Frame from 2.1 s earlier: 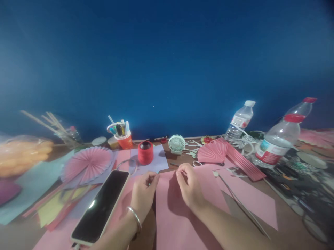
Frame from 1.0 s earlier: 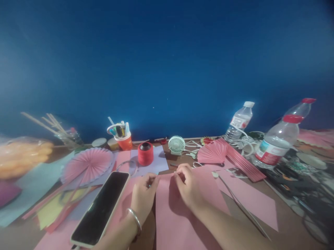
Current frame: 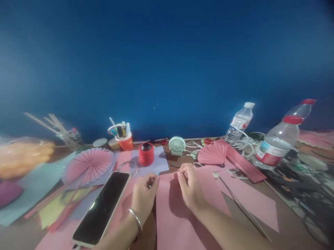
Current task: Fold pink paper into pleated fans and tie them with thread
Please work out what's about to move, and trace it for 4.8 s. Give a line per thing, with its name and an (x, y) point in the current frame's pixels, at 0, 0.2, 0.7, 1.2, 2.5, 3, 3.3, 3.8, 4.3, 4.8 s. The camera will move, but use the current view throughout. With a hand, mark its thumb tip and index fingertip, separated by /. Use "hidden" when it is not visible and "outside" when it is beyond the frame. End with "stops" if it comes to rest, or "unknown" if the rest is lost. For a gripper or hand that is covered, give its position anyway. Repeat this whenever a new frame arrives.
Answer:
right hand: (181, 173)/(181, 176) (179, 173)/(180, 178) (181, 172)/(180, 176) (178, 174)/(177, 179) (178, 176)/(181, 182) (181, 176)/(182, 182) (180, 176)/(182, 183) (178, 178)/(180, 183) stops

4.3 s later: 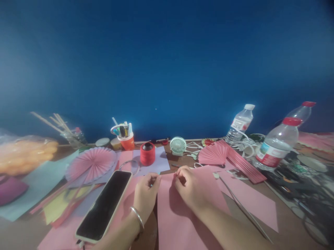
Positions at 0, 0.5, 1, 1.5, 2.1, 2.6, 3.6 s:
large pink paper sheet: (182, 219) (182, 220) (182, 219) (183, 218) (185, 215) (185, 216) (183, 212)
left hand: (159, 177)/(160, 182) (160, 177)/(160, 182) (159, 176)/(160, 181) (168, 178)/(173, 176) (163, 178)/(164, 173) (149, 187)/(154, 188) (148, 174)/(143, 166)
right hand: (179, 177)/(182, 182) (178, 177)/(182, 183) (181, 174)/(184, 180) (186, 167)/(187, 171) (200, 154)/(202, 156) (214, 149)/(215, 151) (207, 148)/(206, 149)

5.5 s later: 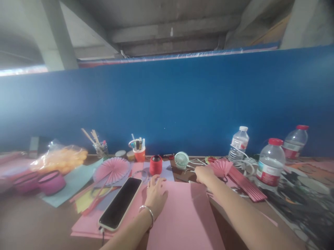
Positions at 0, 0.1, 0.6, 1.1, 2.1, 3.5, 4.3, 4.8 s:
small red cylindrical speaker: (156, 165) (156, 165) (157, 164) (160, 163) (171, 171) (169, 171) (170, 171) (171, 172)
left hand: (163, 192)/(166, 182) (162, 189)/(164, 179) (160, 172)/(149, 162) (163, 169)/(156, 157) (169, 176)/(171, 163) (168, 176)/(168, 164) (167, 176)/(170, 165) (169, 176)/(172, 166)

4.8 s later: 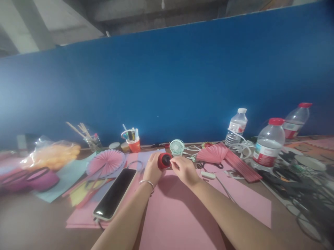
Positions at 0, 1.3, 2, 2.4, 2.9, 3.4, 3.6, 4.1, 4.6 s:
right hand: (175, 162)/(171, 162) (176, 159)/(172, 159) (179, 153)/(178, 154) (178, 156)/(176, 156) stops

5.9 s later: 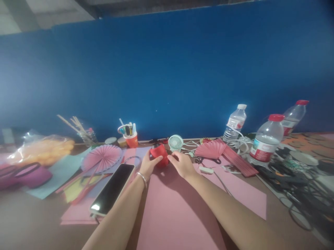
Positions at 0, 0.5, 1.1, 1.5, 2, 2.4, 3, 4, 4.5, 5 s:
large pink paper sheet: (176, 208) (176, 208) (176, 208) (176, 208) (179, 208) (182, 196) (177, 195) (168, 172) (171, 169) (170, 173)
small red cylindrical speaker: (159, 156) (150, 151) (151, 152) stops
left hand: (162, 156)/(159, 149) (156, 154)/(146, 145) (147, 146)/(133, 138) (110, 128)/(110, 124) (159, 232)/(165, 191) (168, 204)/(168, 176) (166, 206)/(168, 185) (155, 181)/(157, 169) (163, 201)/(165, 177) (162, 201)/(161, 190)
right hand: (170, 156)/(172, 161) (172, 161)/(172, 166) (199, 176)/(195, 176) (205, 153)/(202, 154) (218, 221)/(201, 220) (236, 249)/(196, 194) (203, 181)/(205, 175) (162, 186)/(160, 182) (167, 185)/(165, 184) (196, 167)/(192, 162)

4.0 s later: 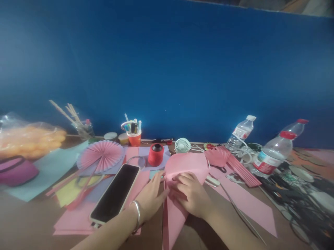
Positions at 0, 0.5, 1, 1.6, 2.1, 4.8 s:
half-open pink pleated fan: (224, 158) (224, 158) (224, 158) (224, 158) (223, 151) (232, 150)
left hand: (165, 187)/(166, 174) (173, 209)/(173, 183) (172, 209)/(168, 196) (168, 212)/(168, 186) (168, 211)/(168, 186) (167, 208)/(167, 185)
right hand: (174, 194)/(171, 188) (179, 192)/(175, 191) (207, 174)/(203, 169) (212, 175)/(207, 167) (212, 164)/(207, 159) unknown

